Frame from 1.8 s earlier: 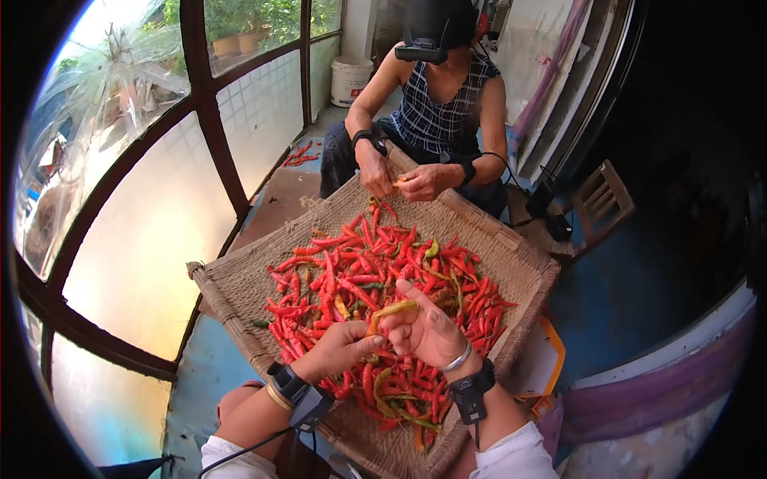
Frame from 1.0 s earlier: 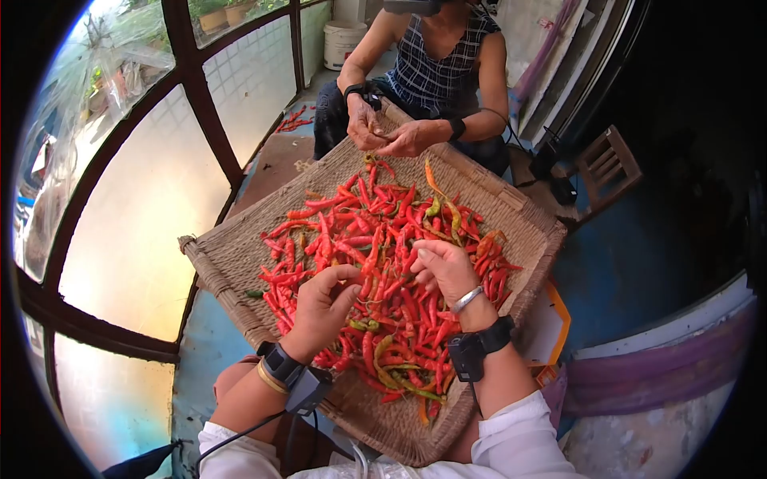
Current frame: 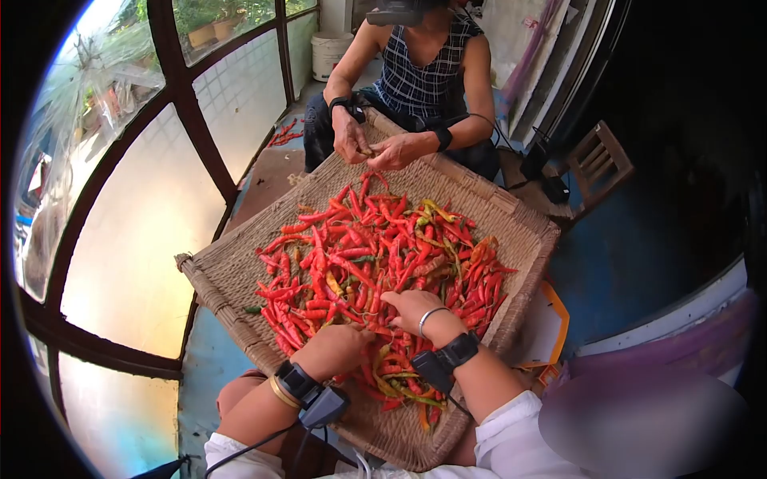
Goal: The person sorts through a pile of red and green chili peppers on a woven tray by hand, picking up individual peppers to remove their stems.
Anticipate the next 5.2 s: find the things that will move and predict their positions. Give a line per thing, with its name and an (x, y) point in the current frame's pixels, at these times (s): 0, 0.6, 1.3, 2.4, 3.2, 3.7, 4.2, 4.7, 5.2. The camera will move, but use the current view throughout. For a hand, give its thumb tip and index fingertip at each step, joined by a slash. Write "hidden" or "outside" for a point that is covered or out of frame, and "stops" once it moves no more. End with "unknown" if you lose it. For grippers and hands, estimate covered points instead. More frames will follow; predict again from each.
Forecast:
curled green chili pepper: (361, 335) (362, 334) (347, 326) (378, 298) (389, 244) stops
short red chili pepper: hidden hidden hidden hidden (374, 321) (382, 323) (395, 321) (381, 324) hidden
left hand: (365, 354)/(369, 340) (347, 349)/(345, 342) (334, 333)/(334, 322) (343, 296)/(339, 292) (371, 336)/(360, 327) (376, 317)/(376, 291) (383, 324)/(387, 311) (372, 331)/(372, 330) (358, 363)/(358, 358)
right hand: (395, 320)/(391, 301) (386, 338)/(386, 333) (379, 314)/(373, 312) (377, 313)/(388, 321) (412, 293)/(410, 283) (389, 336)/(389, 322) (389, 284)/(386, 297) (378, 313)/(383, 319) (393, 288)/(394, 272)

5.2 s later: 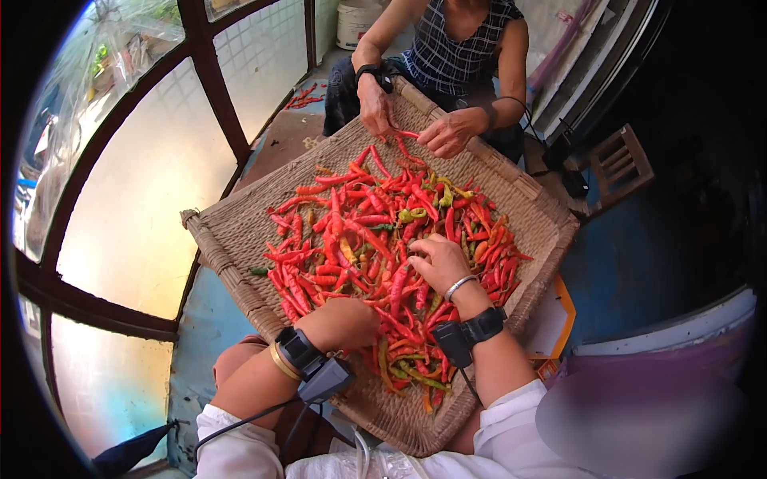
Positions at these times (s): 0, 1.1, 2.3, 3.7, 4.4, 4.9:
orange-red chili pepper: hidden hidden (418, 245) (393, 225) (393, 225) hidden
red chili pepper: hidden hidden hidden (358, 259) (421, 232) (391, 223)
left hand: (368, 337)/(368, 332) (345, 282)/(341, 274) (380, 307)/(368, 298) (372, 266)/(369, 266) (375, 272)/(373, 263) (371, 319)/(372, 295)
right hand: (412, 261)/(414, 244) (405, 292)/(413, 283) (443, 233)/(438, 230) (446, 232)/(441, 220) (418, 258)/(421, 270) (418, 246)/(414, 236)

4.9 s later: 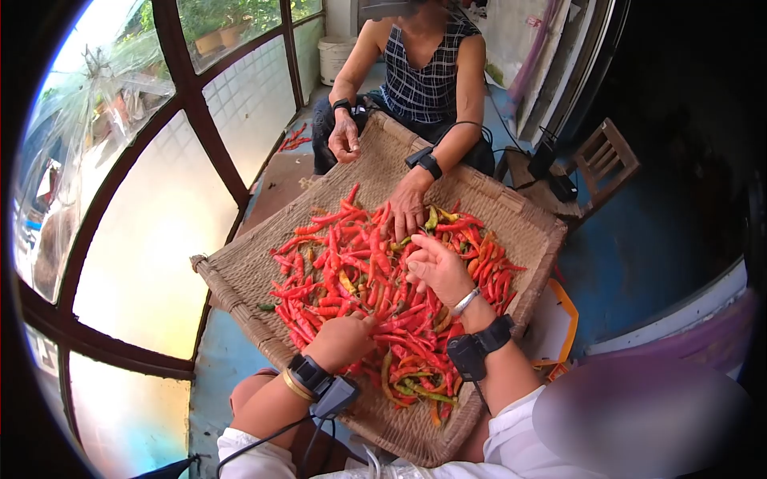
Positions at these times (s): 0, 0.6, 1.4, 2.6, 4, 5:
red chili pepper: hidden (380, 327) (394, 314) (402, 304) hidden hidden
red chili pepper: hidden hidden hidden hidden (395, 331) (360, 271)
left hand: (372, 342)/(371, 320) (354, 332)/(354, 326) (393, 329)/(397, 316) (407, 328)/(398, 329) (382, 339)/(385, 334) (360, 293)/(362, 274)
right hand: (404, 272)/(402, 262) (403, 331)/(405, 322) (398, 298)/(397, 304) (398, 299)/(401, 306) (399, 343)/(402, 334) (408, 365)/(405, 355)

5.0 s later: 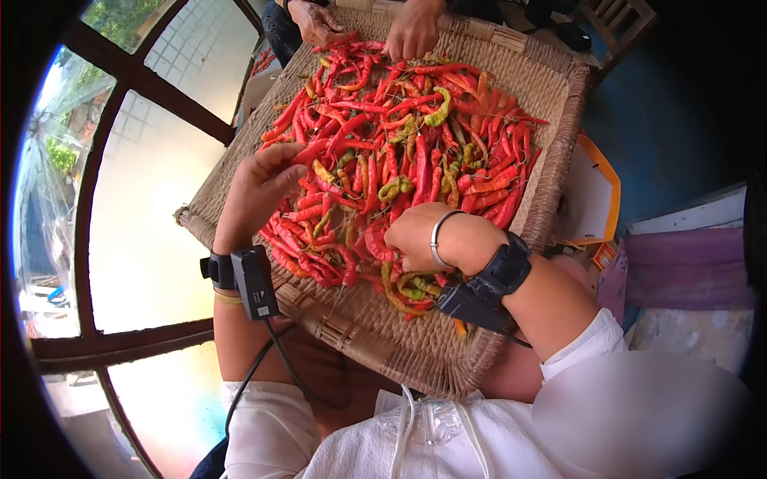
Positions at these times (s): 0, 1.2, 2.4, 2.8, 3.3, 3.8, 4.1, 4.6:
red chili pepper: hidden hidden hidden hidden (367, 191) (345, 178) hidden hidden
left hand: (317, 179)/(318, 154) (381, 258)/(393, 239) (336, 147)/(333, 126) (377, 234)/(383, 209) (382, 210)/(383, 208) (354, 218)/(352, 215) (361, 185)/(357, 159) (377, 204)/(385, 199)
right hand: (411, 262)/(407, 248) (436, 169)/(421, 162) (422, 204)/(414, 198) (418, 211)/(419, 208) (364, 188)/(372, 188) (389, 174)/(397, 174) (395, 222)/(393, 218) (378, 188)/(381, 184)

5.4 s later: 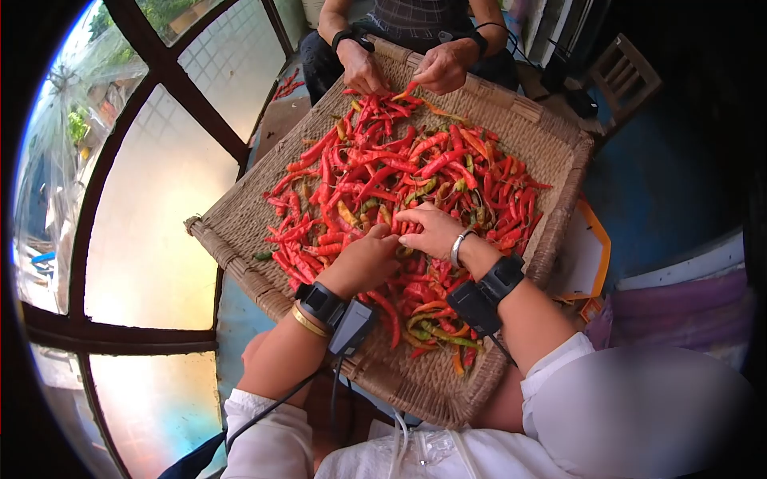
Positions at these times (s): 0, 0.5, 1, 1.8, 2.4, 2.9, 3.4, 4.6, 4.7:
slender orange-red chili pepper: hidden hidden hidden hidden hidden hidden hidden (371, 231) (354, 225)
left hand: (396, 265)/(397, 244) (401, 282)/(404, 272) (346, 201)/(357, 194) (386, 267)/(375, 265) (399, 245)/(394, 232) (412, 304)/(415, 290) (382, 278)/(379, 269) (372, 250)/(368, 244) (354, 244)/(344, 245)
right hand: (405, 231)/(399, 206) (412, 256)/(391, 240) (414, 193)/(411, 193) (402, 258)/(397, 240) (412, 231)/(421, 233) (416, 235)/(400, 220) (415, 244)/(416, 237) (406, 208)/(397, 217) (393, 238)/(393, 233)

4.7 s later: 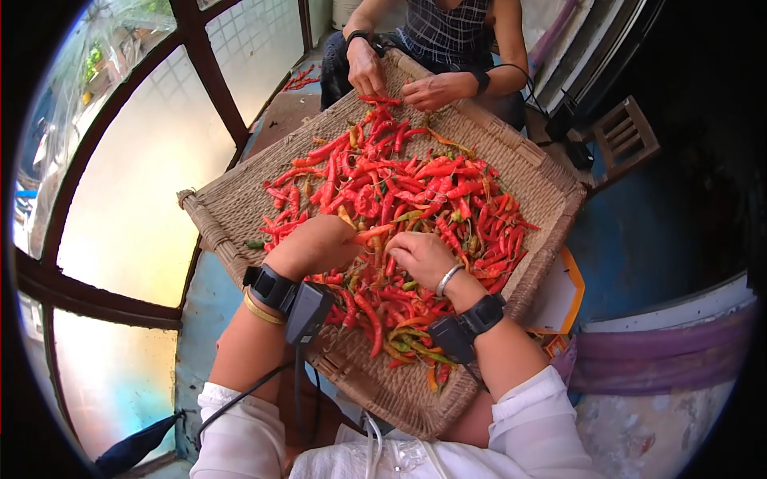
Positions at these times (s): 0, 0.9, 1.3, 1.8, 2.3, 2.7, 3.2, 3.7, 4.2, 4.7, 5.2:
slender orange-red chili pepper: (374, 232) (393, 233) stops
left hand: (355, 250)/(344, 250) (371, 284)/(366, 277) (390, 268)/(386, 256) (380, 314)/(385, 303) (382, 309)/(384, 293) (416, 286)/(412, 279) (396, 227)/(395, 219) (401, 253)/(395, 244) (380, 262)/(375, 252) (311, 229)/(298, 213) (370, 292)/(373, 282)
right hand: (392, 251)/(392, 246) (393, 274)/(393, 269) (429, 223)/(423, 222) (444, 274)/(436, 267) (434, 277)/(431, 272) (422, 245)/(413, 248) (426, 254)/(424, 253) (433, 263)/(434, 259) (421, 216)/(413, 208) (474, 253)/(486, 245) (440, 287)/(441, 277)

